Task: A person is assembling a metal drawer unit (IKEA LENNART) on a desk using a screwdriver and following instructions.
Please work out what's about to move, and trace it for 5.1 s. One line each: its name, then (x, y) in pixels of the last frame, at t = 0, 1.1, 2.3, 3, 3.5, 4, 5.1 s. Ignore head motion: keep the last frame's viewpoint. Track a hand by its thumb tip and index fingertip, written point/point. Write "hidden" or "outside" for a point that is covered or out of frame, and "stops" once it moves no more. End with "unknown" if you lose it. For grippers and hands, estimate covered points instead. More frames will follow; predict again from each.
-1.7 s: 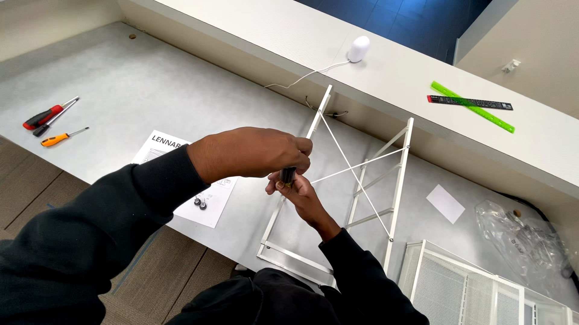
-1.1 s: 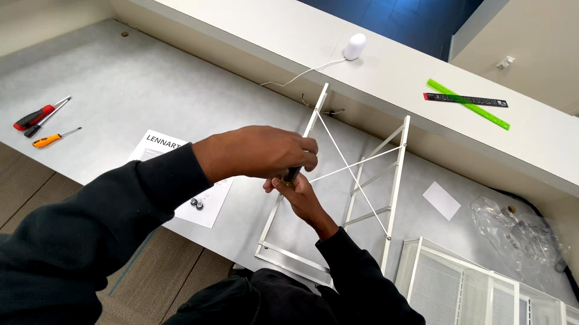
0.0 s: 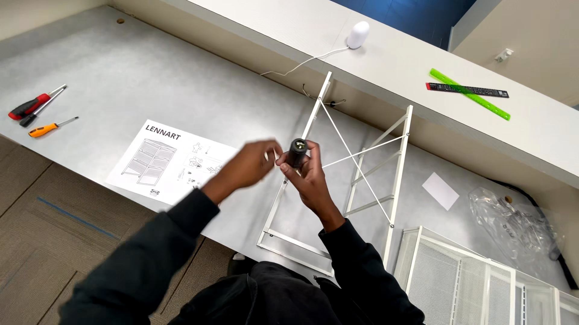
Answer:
black and yellow screwdriver: (296, 155) (296, 154) (298, 150) (295, 149) (306, 156) (326, 165) (330, 218)
left hand: (274, 158)/(281, 153) (289, 183)/(286, 180) (290, 184)/(288, 176) (294, 184)/(290, 178) (292, 185)/(288, 185) (273, 191)/(270, 189) (222, 203)/(225, 200)
right hand: (282, 166)/(294, 145) (291, 154)/(305, 142) (293, 150)/(298, 139) (292, 151)/(298, 142) (318, 151)/(311, 147) (353, 164)/(333, 149) (359, 217)/(340, 202)

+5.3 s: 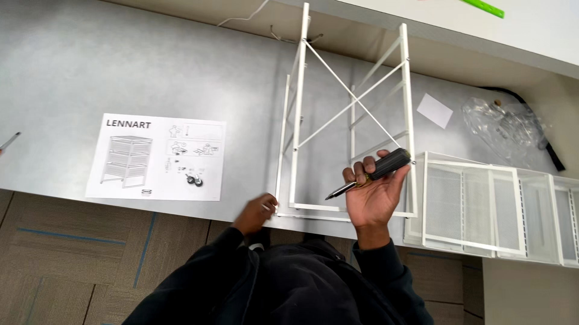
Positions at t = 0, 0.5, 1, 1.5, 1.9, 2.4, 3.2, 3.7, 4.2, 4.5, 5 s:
black and yellow screwdriver: (373, 174) (476, 156) (456, 143) (448, 141) (444, 133) (440, 133) (442, 127) (435, 133) (441, 127) (447, 129) (441, 123)
left hand: (274, 209)/(277, 203) (392, 226)/(396, 220) (405, 177)/(405, 167) (402, 165)/(395, 164) (402, 162)/(395, 164) (401, 162)/(396, 163) (405, 162)/(400, 160) (409, 161)/(401, 162) (402, 160)/(397, 160) (414, 160)/(403, 160) (405, 160)/(399, 159)
right hand: (409, 168)/(383, 153) (522, 160)/(492, 138) (493, 140)/(456, 125) (479, 148)/(444, 124) (446, 131)/(440, 117) (463, 123)/(425, 127) (452, 127)/(435, 110) (455, 127)/(424, 119) (447, 130)/(435, 115) (453, 139)/(438, 113) (452, 124)/(434, 118)

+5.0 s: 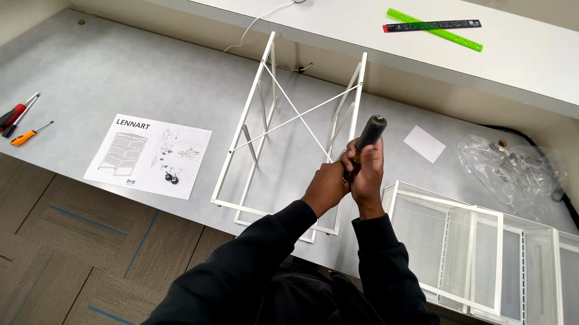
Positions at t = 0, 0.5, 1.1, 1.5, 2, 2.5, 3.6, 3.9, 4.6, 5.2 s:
black and yellow screwdriver: (366, 142) (367, 151) (369, 145) (371, 153) (375, 160) (396, 170) (356, 221) (322, 224) (363, 217) (396, 161)
white metal drawer frame: (299, 116) (299, 116) (299, 116) (299, 116) (299, 116) (299, 116) (299, 116) (298, 121) (285, 126) (299, 152)
left hand: (347, 179)/(343, 178) (350, 176)/(344, 177) (349, 179)/(345, 179) (348, 180)/(345, 179) (347, 182)/(345, 181) (317, 179)/(317, 173) (205, 157)/(206, 156) (254, 126)/(262, 128) (238, 166)/(247, 164) (243, 221)/(257, 208)
right hand: (373, 142)/(362, 136) (387, 148)/(358, 140) (385, 147)/(363, 139) (387, 152)/(361, 144) (399, 159)/(377, 140) (420, 176)/(405, 152) (375, 220)/(365, 205) (308, 219)/(311, 224) (349, 214)/(353, 210) (380, 159)/(388, 155)

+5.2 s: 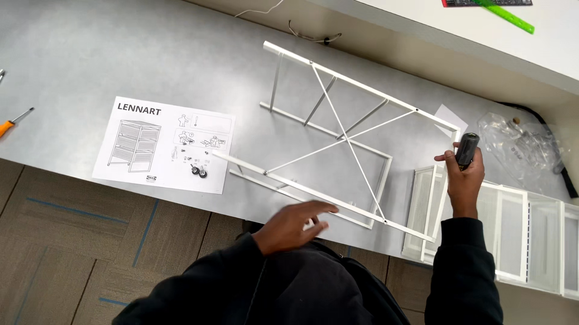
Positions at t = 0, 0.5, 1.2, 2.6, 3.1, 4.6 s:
black and yellow screwdriver: (466, 153) (490, 123) (314, 148) (288, 158) (277, 163) (284, 149)
left hand: (326, 225)/(337, 211) (283, 195)/(282, 175) (280, 187)/(279, 176) (283, 184)/(277, 172) (284, 185)/(279, 179) (279, 183)/(270, 168)
right hand: (448, 151)/(455, 146) (472, 119)/(479, 121) (307, 149)/(299, 146) (278, 170)/(280, 146) (294, 167)/(262, 144) (280, 154)/(275, 130)

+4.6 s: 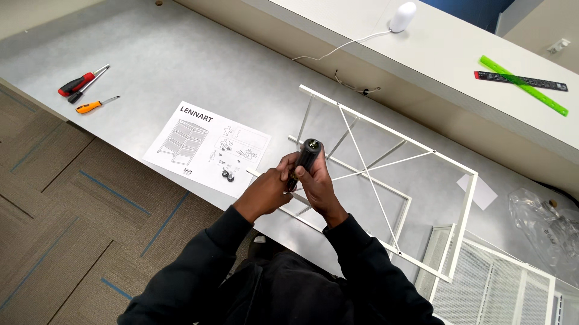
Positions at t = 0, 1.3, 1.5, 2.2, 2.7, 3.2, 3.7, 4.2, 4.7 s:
black and yellow screwdriver: (303, 162) (309, 165) (308, 164) (311, 167) (310, 169) (305, 174) (309, 172) (318, 173) (348, 202)
left hand: (292, 196)/(288, 182) (295, 201)/(295, 175) (296, 202)/(298, 178) (295, 201)/(298, 184) (294, 201)/(300, 188) (294, 199)/(300, 183) (293, 200)/(299, 185) (292, 201)/(297, 193) (230, 155)/(222, 157)
right hand: (298, 165)/(299, 146) (304, 168)/(307, 151) (320, 171)/(303, 152) (313, 178)/(310, 157) (306, 177)/(307, 163) (320, 172)/(296, 160) (318, 180)/(303, 159) (336, 179)/(316, 163) (377, 205)/(351, 193)

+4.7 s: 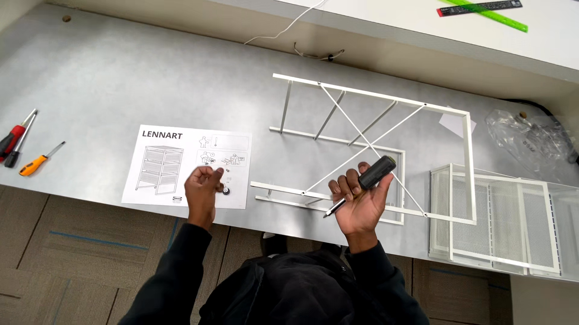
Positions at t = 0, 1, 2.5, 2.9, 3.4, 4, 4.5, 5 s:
black and yellow screwdriver: (364, 182) (365, 203) (339, 60) (320, 65) (322, 68) (325, 58) (324, 59) (330, 61)
left hand: (221, 169)/(214, 174) (265, 166)/(273, 165) (324, 186)/(321, 179) (330, 72)/(338, 42) (319, 54)/(324, 63) (327, 54)/(327, 44) (313, 37)/(334, 43) (296, 2)/(292, 3)
right hand: (393, 177)/(364, 172) (383, 191)/(363, 187) (337, 55)/(336, 43) (312, 77)/(298, 61) (309, 77)/(304, 64) (313, 67)/(310, 65) (312, 68)/(313, 66) (314, 66)/(307, 49)

